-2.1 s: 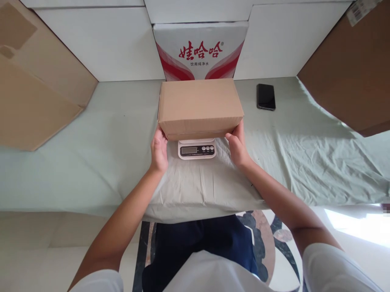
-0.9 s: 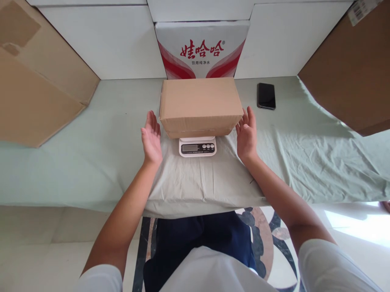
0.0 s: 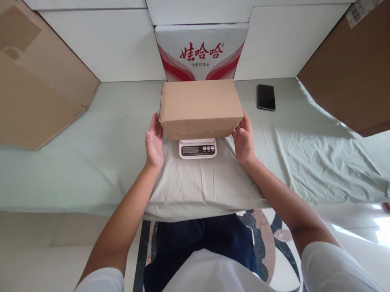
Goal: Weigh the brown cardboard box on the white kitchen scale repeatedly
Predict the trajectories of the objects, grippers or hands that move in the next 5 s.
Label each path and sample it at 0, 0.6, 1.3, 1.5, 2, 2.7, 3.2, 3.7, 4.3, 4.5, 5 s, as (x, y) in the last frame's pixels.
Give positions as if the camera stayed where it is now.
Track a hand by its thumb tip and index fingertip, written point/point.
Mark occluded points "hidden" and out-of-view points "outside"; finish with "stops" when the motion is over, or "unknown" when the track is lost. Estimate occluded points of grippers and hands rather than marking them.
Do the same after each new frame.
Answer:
small brown cardboard box: (201, 109) (203, 110) (196, 76) (197, 86) (197, 88) (197, 88) (196, 87) (196, 87) (198, 97) (197, 109) (200, 109)
left hand: (142, 133)/(156, 113) (156, 134)/(171, 120) (153, 87)/(169, 83) (159, 91)/(173, 88) (138, 92)/(156, 87) (153, 90)/(164, 89) (162, 91)/(171, 91) (164, 92)/(174, 91) (155, 130)/(166, 111) (159, 139)/(166, 120) (161, 139)/(169, 121)
right hand: (238, 128)/(238, 109) (233, 131)/(231, 112) (224, 92)/(227, 78) (219, 92)/(222, 84) (234, 86)/(238, 80) (227, 91)/(223, 87) (219, 94)/(216, 86) (218, 94)/(216, 83) (229, 123)/(231, 96) (228, 129)/(229, 104) (227, 133)/(231, 107)

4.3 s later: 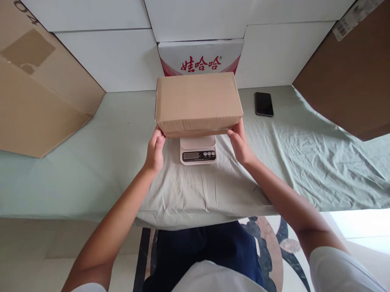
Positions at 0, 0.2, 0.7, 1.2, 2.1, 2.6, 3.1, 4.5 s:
small brown cardboard box: (199, 105) (198, 116) (200, 116) (201, 116) (200, 116) (200, 116) (201, 116) (195, 98)
left hand: (158, 137)/(168, 119) (161, 145)/(168, 127) (163, 145)/(171, 128) (164, 145)/(170, 127) (142, 142)/(149, 121) (144, 140)/(150, 121) (156, 142)/(169, 126) (137, 101)/(148, 96)
right hand: (229, 129)/(230, 104) (228, 135)/(229, 111) (227, 139)/(230, 114) (228, 139)/(231, 113) (244, 130)/(249, 110) (238, 132)/(242, 114) unknown

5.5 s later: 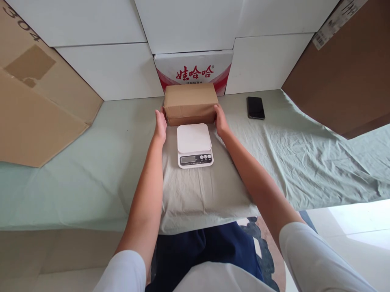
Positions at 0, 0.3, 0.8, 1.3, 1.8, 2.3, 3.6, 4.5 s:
small brown cardboard box: (191, 104) (191, 104) (193, 99) (192, 123) stops
left hand: (153, 108)/(166, 103) (155, 108)/(169, 105) (148, 123)/(164, 111) (151, 151)/(164, 133) (154, 151)/(165, 134) (154, 152)/(165, 133) (133, 150)/(145, 128) (146, 152)/(160, 130)

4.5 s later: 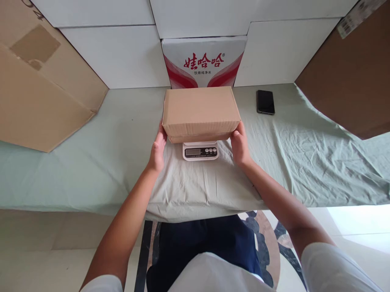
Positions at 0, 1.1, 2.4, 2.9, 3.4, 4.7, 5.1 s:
small brown cardboard box: (200, 114) (198, 99) (195, 93) (196, 93) (196, 92) (197, 87) (201, 101)
left hand: (152, 142)/(166, 121) (149, 125)/(167, 108) (146, 96)/(161, 93) (162, 97)/(174, 95) (152, 95)/(166, 93) (160, 91)/(174, 90) (156, 131)/(172, 115)
right hand: (233, 131)/(231, 113) (228, 118)/(229, 99) (237, 89)/(231, 88) (222, 92)/(215, 89) (228, 89)/(223, 85) (222, 87)/(216, 81) (233, 120)/(237, 93)

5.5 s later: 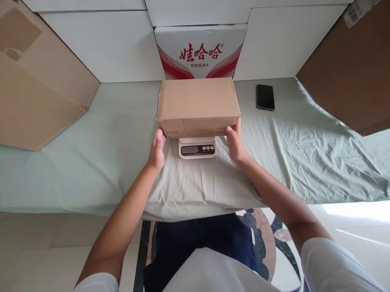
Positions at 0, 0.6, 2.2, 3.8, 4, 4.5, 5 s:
small brown cardboard box: (198, 107) (198, 109) (196, 88) (194, 71) (198, 88) (200, 109) (200, 109)
left hand: (155, 137)/(168, 119) (155, 139)/(168, 119) (157, 92)/(170, 87) (153, 91)/(167, 87) (154, 122)/(167, 109) (162, 136)/(170, 123) (155, 136)/(158, 117)
right hand: (227, 128)/(234, 103) (227, 127)/(230, 104) (219, 91)/(220, 82) (233, 76)/(218, 69) (232, 110)/(228, 88) (229, 127)/(226, 109) (231, 127)/(231, 108)

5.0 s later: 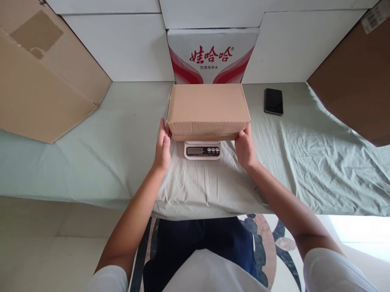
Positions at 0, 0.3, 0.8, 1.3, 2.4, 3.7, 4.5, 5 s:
small brown cardboard box: (208, 112) (208, 112) (208, 112) (208, 112) (207, 112) (204, 91) stops
left hand: (163, 136)/(166, 117) (142, 133)/(149, 115) (147, 133)/(156, 117) (149, 133)/(157, 117) (163, 138)/(174, 121) (134, 92)/(144, 91) (136, 94)/(154, 88) (163, 93)/(180, 91)
right hand: (238, 131)/(238, 111) (252, 127)/(251, 108) (250, 127)/(248, 110) (246, 127)/(242, 113) (240, 130)/(236, 113) (254, 87)/(256, 81) (244, 91)/(243, 88) (229, 96)/(224, 89)

